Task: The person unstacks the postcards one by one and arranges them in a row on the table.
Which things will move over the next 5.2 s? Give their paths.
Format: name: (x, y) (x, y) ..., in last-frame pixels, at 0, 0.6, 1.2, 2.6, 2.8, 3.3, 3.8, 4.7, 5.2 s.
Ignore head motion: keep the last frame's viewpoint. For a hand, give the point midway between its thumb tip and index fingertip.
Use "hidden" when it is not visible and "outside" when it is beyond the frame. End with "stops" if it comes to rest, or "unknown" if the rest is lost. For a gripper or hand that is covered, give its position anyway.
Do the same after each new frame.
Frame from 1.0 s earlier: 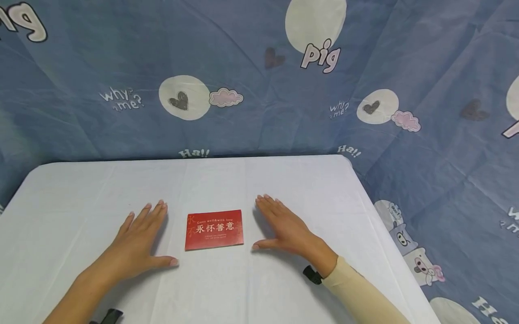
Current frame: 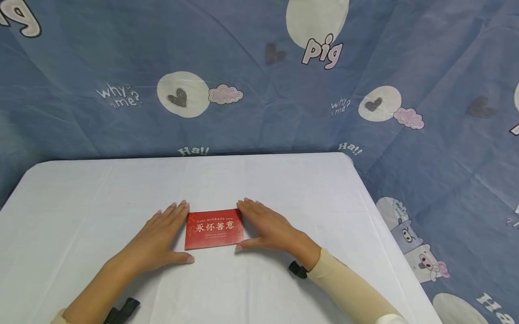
red postcard with large horizontal gold characters: (214, 229) (215, 229) (214, 228) (215, 215) (216, 215) (218, 210) (218, 206) (218, 192) (217, 185)
left hand: (185, 232) (189, 231) (189, 229) (189, 217) (190, 216) (191, 212) (192, 207) (193, 192) unknown
right hand: (231, 225) (229, 226) (228, 226) (230, 214) (231, 213) (232, 209) (233, 205) (232, 191) (230, 184)

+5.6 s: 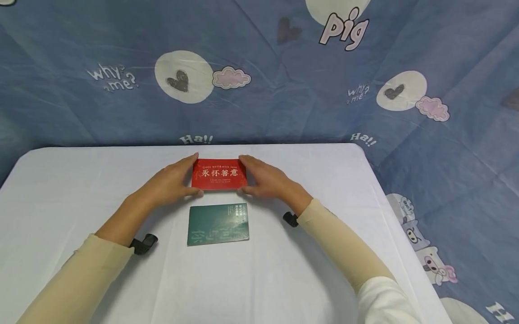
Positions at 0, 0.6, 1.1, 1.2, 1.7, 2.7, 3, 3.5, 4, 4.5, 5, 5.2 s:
red postcard with large horizontal gold characters: (219, 175) (219, 169) (218, 163) stops
teal green postcard: (218, 224) (218, 224) (218, 224) (218, 224) (218, 224) (218, 224) (218, 224) (218, 224) (218, 224) (230, 219) (225, 219) (224, 220)
left hand: (194, 174) (194, 167) (193, 162) (192, 163) (195, 163) (197, 164) (201, 170) (201, 192) (203, 214) (199, 224) stops
right hand: (232, 173) (232, 169) (230, 162) (229, 162) (230, 161) (231, 163) (226, 174) (229, 194) (231, 214) (234, 222) stops

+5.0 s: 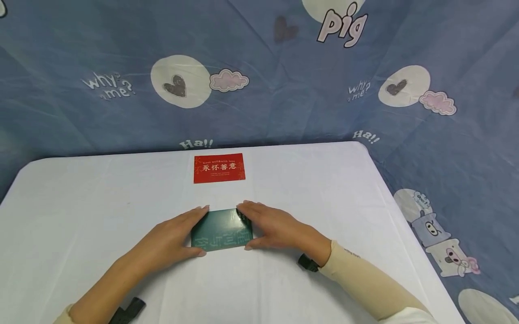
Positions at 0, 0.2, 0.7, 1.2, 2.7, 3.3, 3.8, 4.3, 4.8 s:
teal green postcard: (222, 229) (222, 229) (222, 229) (222, 229) (242, 201) (253, 193) (259, 185) (265, 176) (268, 166)
right hand: (235, 227) (235, 227) (234, 227) (235, 227) (254, 198) (259, 191) (264, 182) (269, 173) (272, 163)

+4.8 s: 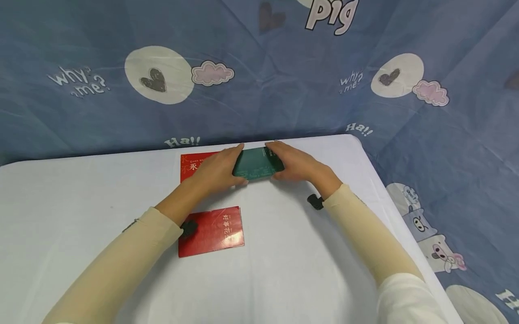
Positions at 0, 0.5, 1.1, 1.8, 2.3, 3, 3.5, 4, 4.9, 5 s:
left hand: (238, 163) (242, 158) (244, 159) (243, 159) (235, 168) (201, 225) (188, 238) stops

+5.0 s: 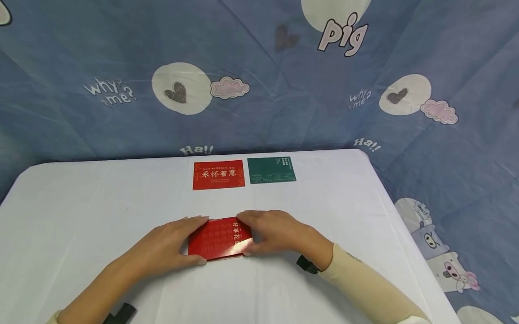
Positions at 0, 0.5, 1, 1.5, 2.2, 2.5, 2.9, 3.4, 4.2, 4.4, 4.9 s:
red patterned postcard with one line of characters: (221, 238) (219, 235) (213, 227) (202, 217) (188, 200) (184, 193) (177, 181) (166, 175) (159, 175) stops
left hand: (199, 239) (197, 237) (189, 231) (180, 221) (167, 206) (162, 199) (154, 188) (146, 181) stops
right hand: (234, 234) (233, 233) (227, 225) (219, 216) (204, 199) (198, 193) (190, 182) (180, 176) (175, 178) stops

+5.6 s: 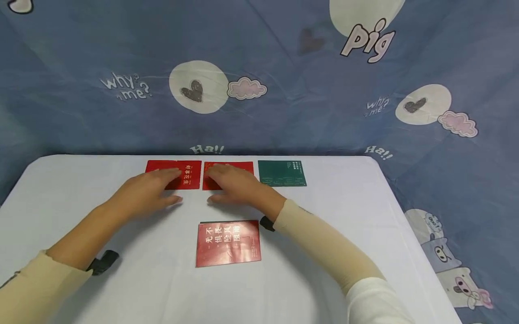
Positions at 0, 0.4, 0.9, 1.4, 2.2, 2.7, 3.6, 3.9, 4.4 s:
red postcard with two lines of white characters: (229, 243) (229, 243) (229, 243) (228, 244) (228, 243) (228, 243) (248, 229) (261, 222) (283, 216)
left hand: (174, 189) (200, 218) (205, 243) (205, 244) (207, 242) (207, 242) (224, 228) (236, 223) (261, 217)
right hand: (202, 187) (214, 209) (232, 241) (234, 240) (234, 241) (234, 241) (253, 227) (264, 222) (287, 215)

